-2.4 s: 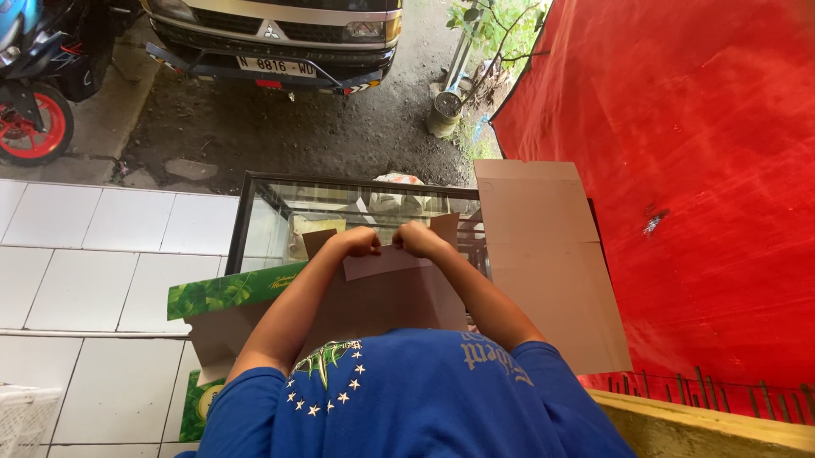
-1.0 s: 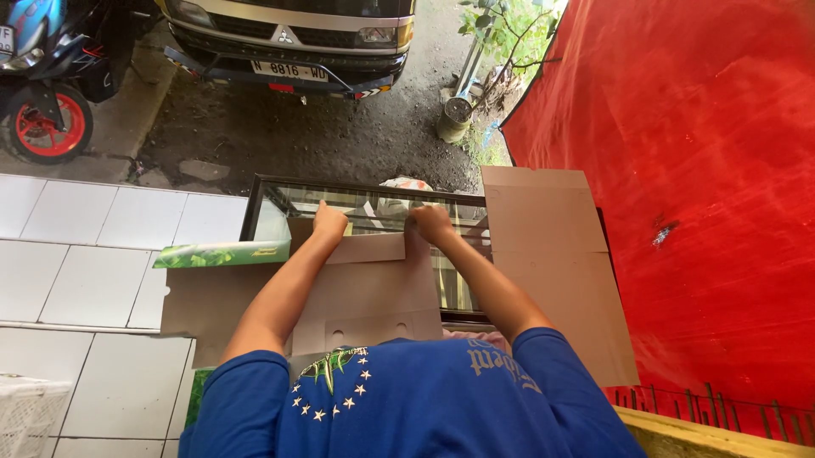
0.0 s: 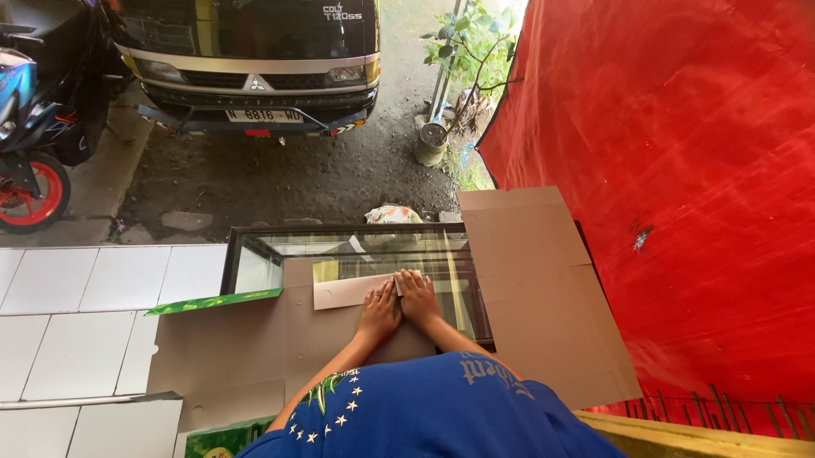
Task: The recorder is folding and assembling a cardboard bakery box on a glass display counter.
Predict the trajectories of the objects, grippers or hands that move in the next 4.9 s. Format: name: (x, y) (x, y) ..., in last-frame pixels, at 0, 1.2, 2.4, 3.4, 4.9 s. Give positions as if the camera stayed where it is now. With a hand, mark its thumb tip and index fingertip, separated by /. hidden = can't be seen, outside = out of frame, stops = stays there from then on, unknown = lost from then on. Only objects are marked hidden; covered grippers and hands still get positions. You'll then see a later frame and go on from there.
green printed cardboard bakery box: (295, 341) (287, 345) (320, 297) (300, 309) (297, 308)
left hand: (400, 307)/(394, 282) (394, 310)/(392, 285) (412, 384)/(417, 343) (407, 345)/(402, 339) (408, 346)/(391, 313)
right hand: (403, 293)/(397, 272) (396, 295)/(401, 271) (431, 321)/(432, 317) (415, 336)/(420, 323) (413, 349)/(435, 313)

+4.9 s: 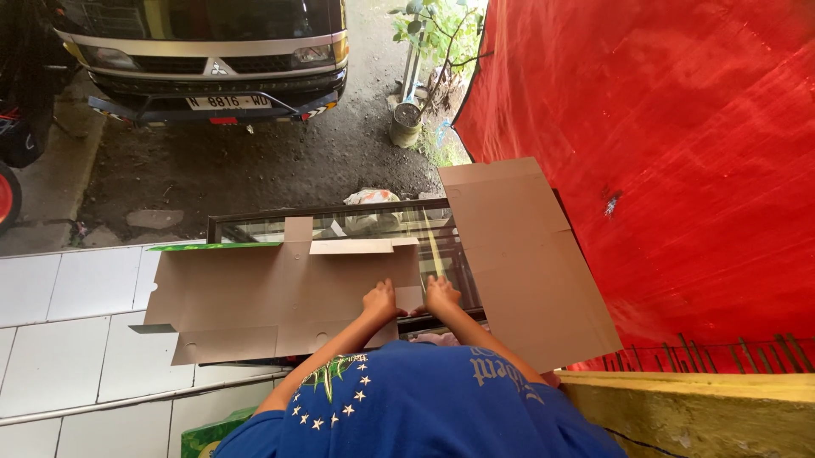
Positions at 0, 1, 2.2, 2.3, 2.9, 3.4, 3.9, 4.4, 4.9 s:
green printed cardboard bakery box: (295, 288) (294, 299) (299, 293) (299, 293) (301, 292) (302, 296) (304, 286) (308, 275) (307, 274)
left hand: (407, 316)/(388, 286) (351, 324)/(359, 320) (358, 297)/(347, 278) (359, 303)/(346, 277) (351, 304)/(349, 281) (346, 340)/(329, 310) (328, 317)/(326, 304) (330, 311)/(306, 281) (340, 310)/(310, 280)
right hand: (412, 318)/(431, 282) (384, 315)/(376, 311) (369, 326)/(359, 302) (369, 326)/(361, 300) (388, 324)/(390, 292) (398, 318)/(403, 286) (402, 309)/(403, 285) stops

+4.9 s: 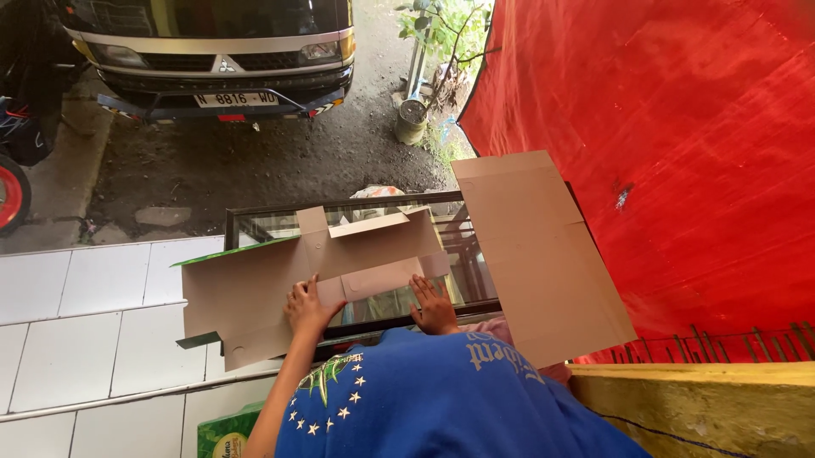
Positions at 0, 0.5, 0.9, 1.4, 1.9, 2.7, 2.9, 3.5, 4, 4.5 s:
green printed cardboard bakery box: (313, 267) (315, 264) (316, 268) (312, 275) (345, 269) (353, 274) (352, 274) (363, 259) stops
left hand: (347, 303)/(316, 273) (326, 309)/(313, 265) (322, 313)/(303, 263) (304, 349)/(303, 318) (339, 310)/(344, 306) (358, 322)/(343, 293) (357, 325)/(341, 291) (360, 309)/(350, 278) (360, 296)/(348, 271) (320, 317)/(314, 285)
right hand: (410, 304)/(411, 279) (409, 302)/(411, 276) (410, 302)/(412, 276) (410, 299)/(411, 274) (405, 293)/(398, 280) (366, 314)/(375, 303) (367, 315)/(375, 303) (370, 305)/(380, 295) (370, 300)/(382, 286) (371, 300)/(383, 287)

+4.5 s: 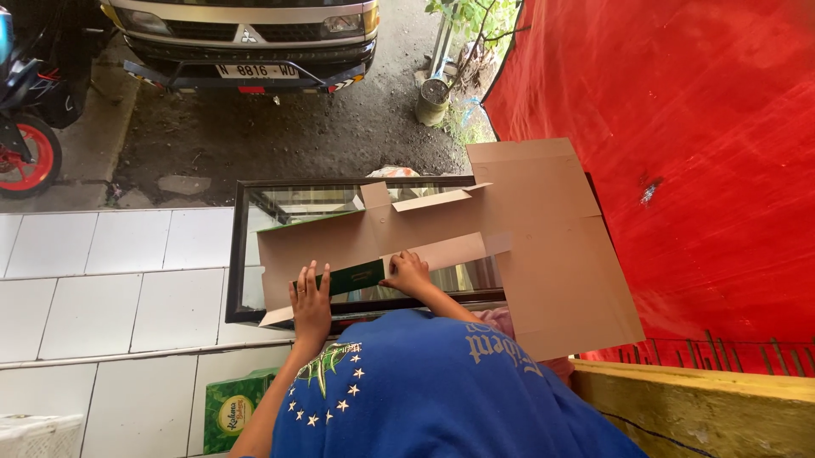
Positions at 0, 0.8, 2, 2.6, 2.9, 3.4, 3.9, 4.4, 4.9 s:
green printed cardboard bakery box: (374, 239) (354, 242) (334, 174) (378, 208) (393, 231) (390, 252) (333, 262) (350, 257) (355, 252)
left hand: (329, 299)/(325, 267) (292, 280)/(293, 268) (244, 144)/(245, 148) (329, 234)/(334, 234) (341, 258)/(344, 260) (340, 252)/(318, 234) (382, 300)/(360, 283) (359, 271)/(351, 269) (340, 257)/(333, 252)
right hand: (381, 285)/(394, 272) (348, 275)/(347, 269) (392, 197)/(407, 138) (452, 192)/(439, 185) (419, 243)/(471, 191) (449, 234)/(480, 200) (376, 267)/(383, 234) (384, 252)/(371, 240) (395, 223)/(393, 219)

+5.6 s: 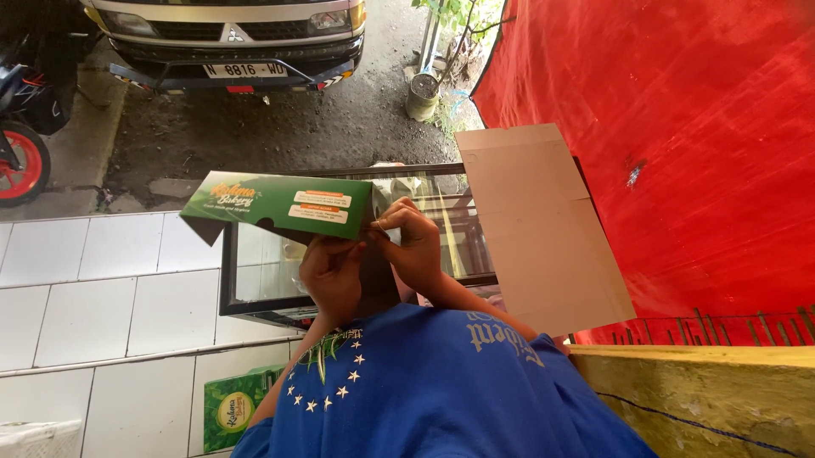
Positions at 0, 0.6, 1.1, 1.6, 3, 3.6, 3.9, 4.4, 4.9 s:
green printed cardboard bakery box: (318, 235) (311, 250) (315, 257) (314, 256) (365, 240) (373, 230) (417, 231) (407, 214) (407, 215)
left hand: (361, 245)/(352, 242) (359, 252)/(349, 247) (367, 261)/(357, 248) (357, 260)/(357, 247) (316, 260)/(286, 272) (318, 242)/(283, 217) (383, 245)/(345, 214) (379, 244)/(363, 209) (362, 249)/(374, 233)
right hand: (369, 234)/(378, 231) (379, 238)/(384, 231) (379, 251)/(379, 243) (375, 266)/(378, 256) (453, 238)/(460, 226) (457, 201)/(440, 199) (363, 289)/(367, 224) (405, 231)/(400, 221) (438, 223)/(434, 216)

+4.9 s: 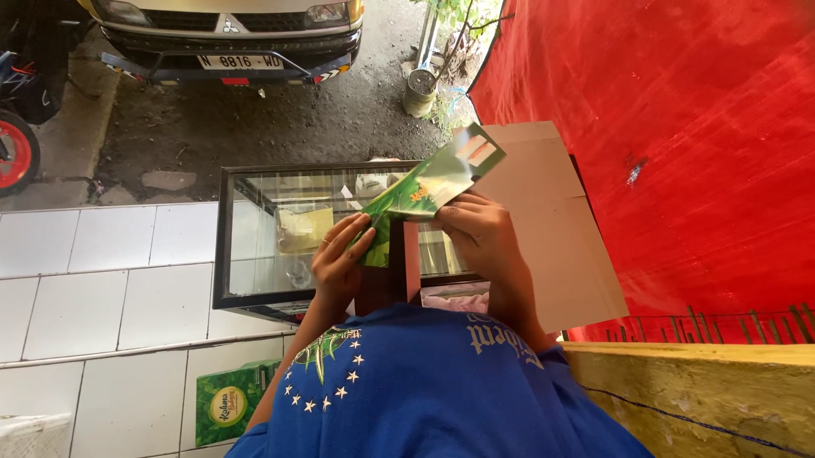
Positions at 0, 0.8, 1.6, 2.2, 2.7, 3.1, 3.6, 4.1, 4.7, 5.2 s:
green printed cardboard bakery box: (407, 210) (413, 212) (418, 216) (416, 218) (416, 216) (414, 223) (406, 202) (380, 226) (348, 240) (353, 243)
left hand: (361, 244)/(373, 228) (360, 233)/(356, 219) (367, 235)/(365, 225) (369, 239)/(364, 227) (368, 230)/(363, 221) (363, 234)/(362, 226) (356, 235)/(348, 204) (335, 229)/(297, 199) (285, 229)/(261, 199) (320, 259)/(284, 236)
right hand: (438, 218)/(435, 211) (402, 229)/(397, 216) (393, 243)/(387, 216) (379, 252)/(384, 218) (381, 246)/(384, 221) (378, 234)/(378, 226) (368, 214)/(367, 201) (356, 232)/(354, 215) (394, 246)/(402, 223) (412, 263)/(403, 249)

